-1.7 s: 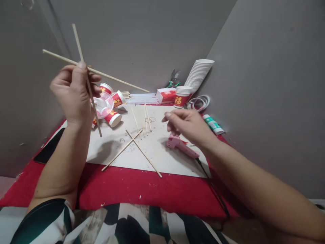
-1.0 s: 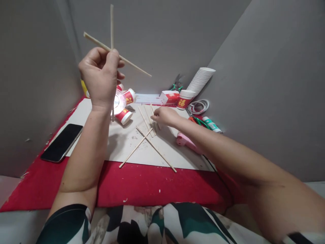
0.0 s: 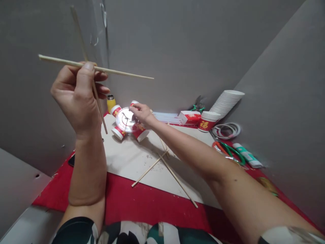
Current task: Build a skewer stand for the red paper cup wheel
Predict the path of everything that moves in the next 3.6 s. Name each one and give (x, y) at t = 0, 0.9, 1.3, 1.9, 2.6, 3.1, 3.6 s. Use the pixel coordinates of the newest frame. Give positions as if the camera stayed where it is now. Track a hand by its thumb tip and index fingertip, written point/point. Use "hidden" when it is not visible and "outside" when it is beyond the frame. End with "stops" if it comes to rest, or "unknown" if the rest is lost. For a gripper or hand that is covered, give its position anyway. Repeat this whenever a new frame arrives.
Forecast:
red paper cup wheel: (128, 121) (133, 104) (183, 84) (218, 101) (169, 119) stops
crossed pair of wooden skewers: (90, 68) (63, 64) (59, 68) (145, 103) (147, 109) stops
left hand: (88, 68)/(97, 71) (57, 62)/(66, 69) (58, 70)/(62, 71) (149, 104)/(148, 108) (152, 112)/(152, 114) (153, 112)/(150, 115) (156, 112)/(152, 115)
right hand: (129, 108)/(129, 113) (138, 118)/(142, 114) (188, 110)/(187, 106) (226, 119)/(225, 124) (183, 129)/(183, 127) (176, 129)/(175, 128) (174, 130)/(174, 130)

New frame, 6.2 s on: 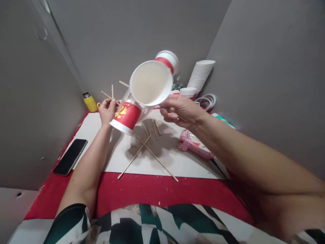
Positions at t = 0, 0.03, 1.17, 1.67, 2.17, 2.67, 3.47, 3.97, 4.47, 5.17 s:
red paper cup wheel: (146, 91) (150, 89) (151, 82) (151, 92) (153, 94) (152, 100) (153, 97) stops
crossed pair of wooden skewers: (111, 99) (110, 99) (113, 117) (113, 117) (113, 116) (110, 114) (108, 111) (108, 111) (108, 116) (106, 120)
pair of wooden skewers: (155, 127) (155, 127) (155, 127) (155, 127) (155, 127) (155, 127) (155, 127) (155, 127) (155, 127) (156, 135)
right hand: (154, 105)/(157, 106) (157, 103)/(160, 103) (151, 91)/(151, 92) (149, 102)/(148, 101) (153, 106)/(153, 108) (153, 117)/(153, 118) (158, 110)/(157, 111) (148, 123)/(151, 122) (148, 129)/(146, 124) (148, 132)/(146, 127)

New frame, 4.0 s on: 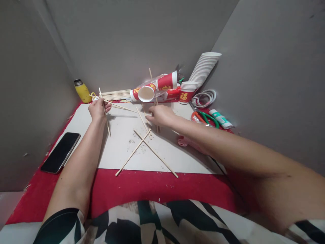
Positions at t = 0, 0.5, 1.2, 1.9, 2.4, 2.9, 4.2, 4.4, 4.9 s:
crossed pair of wooden skewers: (104, 102) (102, 108) (101, 113) (101, 112) (106, 112) (96, 114) stops
pair of wooden skewers: (144, 123) (147, 126) (142, 119) (149, 100) (152, 114) (144, 112) (142, 131) (140, 132) (127, 120)
pair of wooden skewers: (158, 129) (158, 129) (158, 130) (166, 101) (163, 116) hidden (162, 132) (157, 131) (153, 132)
left hand: (103, 99)/(104, 101) (104, 106)/(104, 106) (102, 110)/(101, 110) (99, 105)/(96, 107) (101, 98)/(98, 96) (169, 123)/(162, 134) (136, 120)/(140, 121) (131, 121)/(133, 121) (125, 124)/(126, 117)
right hand: (147, 116)/(150, 116) (146, 123)/(144, 118) (147, 126)/(144, 121) (150, 110)/(148, 110) (160, 122)/(162, 122) (156, 127)/(154, 119) (153, 150)/(153, 145) (147, 147)/(147, 145) (150, 142)/(149, 143)

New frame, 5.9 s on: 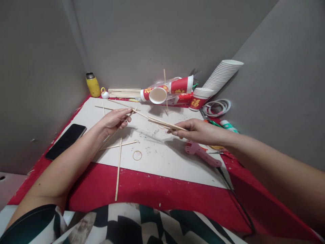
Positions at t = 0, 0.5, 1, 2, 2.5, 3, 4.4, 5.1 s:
pair of wooden skewers: (133, 113) (132, 114) (131, 115) (127, 118) (120, 112) (123, 112) (143, 127) (139, 142)
pair of wooden skewers: (168, 125) (169, 123) (173, 115) (164, 117) (149, 121) stops
left hand: (134, 110)/(134, 113) (131, 112)/(133, 114) (132, 112)/(134, 115) (128, 116)/(129, 117) (120, 109)/(123, 110) (123, 108)/(124, 110) (146, 121)/(148, 124) (149, 123)/(148, 121)
right hand: (170, 136)/(169, 137) (169, 134)/(170, 137) (172, 130)/(172, 129) (171, 123)/(170, 124) (162, 135)/(162, 139) (143, 151)/(143, 154) (153, 129)/(152, 131) (140, 131)/(144, 136)

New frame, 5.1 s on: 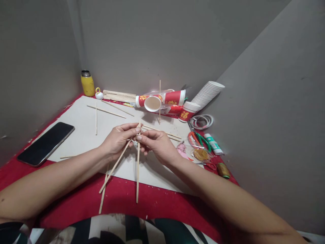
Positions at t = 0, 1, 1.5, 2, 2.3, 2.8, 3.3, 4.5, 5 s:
pair of wooden skewers: (132, 149) (127, 154) (126, 159) (124, 160) (126, 160) (117, 174) (127, 168) (118, 177) (130, 168)
rubber band: hidden (149, 125) (148, 131) (147, 133) (149, 132) (148, 142) (150, 135) (150, 142) (153, 139)
left hand: (144, 130)/(143, 127) (142, 132)/(143, 125) (148, 137)/(149, 129) (145, 136)/(143, 135) (148, 136)/(148, 134) (151, 145)/(151, 146) (149, 138)/(150, 134) (152, 145)/(150, 145) (155, 142)/(152, 138)
right hand: (134, 137)/(137, 142) (151, 128)/(152, 127) (150, 130)/(151, 132) (151, 136)/(153, 137) (154, 134)/(163, 139) (151, 140)/(157, 146) (150, 144)/(155, 151) (155, 147)/(151, 149) (157, 144)/(157, 146)

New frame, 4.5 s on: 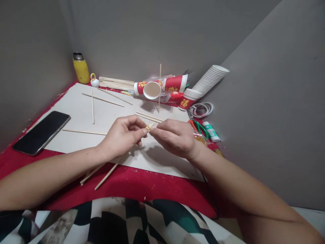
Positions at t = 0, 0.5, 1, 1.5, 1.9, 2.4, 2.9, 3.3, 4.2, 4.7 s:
pair of wooden skewers: (116, 163) (128, 155) (150, 134) (152, 135) (146, 132) (129, 157) (131, 157) (131, 156) (126, 157) (125, 154)
rubber band: (148, 129) (151, 126) (153, 132) (154, 133) (153, 128) (147, 128) (152, 125) (152, 123) (145, 128) (133, 110)
left hand: (150, 131)/(148, 132) (153, 128)/(151, 124) (150, 136)/(152, 136) (147, 139)/(152, 140) (153, 133)/(153, 130) (149, 132)/(148, 127) (155, 127)/(150, 126) (157, 129)/(150, 128) (153, 129)/(149, 126) (140, 110)/(130, 109)
right hand: (153, 134)/(149, 136) (155, 130)/(156, 132) (157, 129)/(159, 131) (155, 131)/(157, 132) (157, 125)/(158, 130) (152, 141)/(149, 145) (160, 129)/(160, 129) (155, 125)/(157, 126) (153, 130)/(147, 133) (124, 153)/(130, 150)

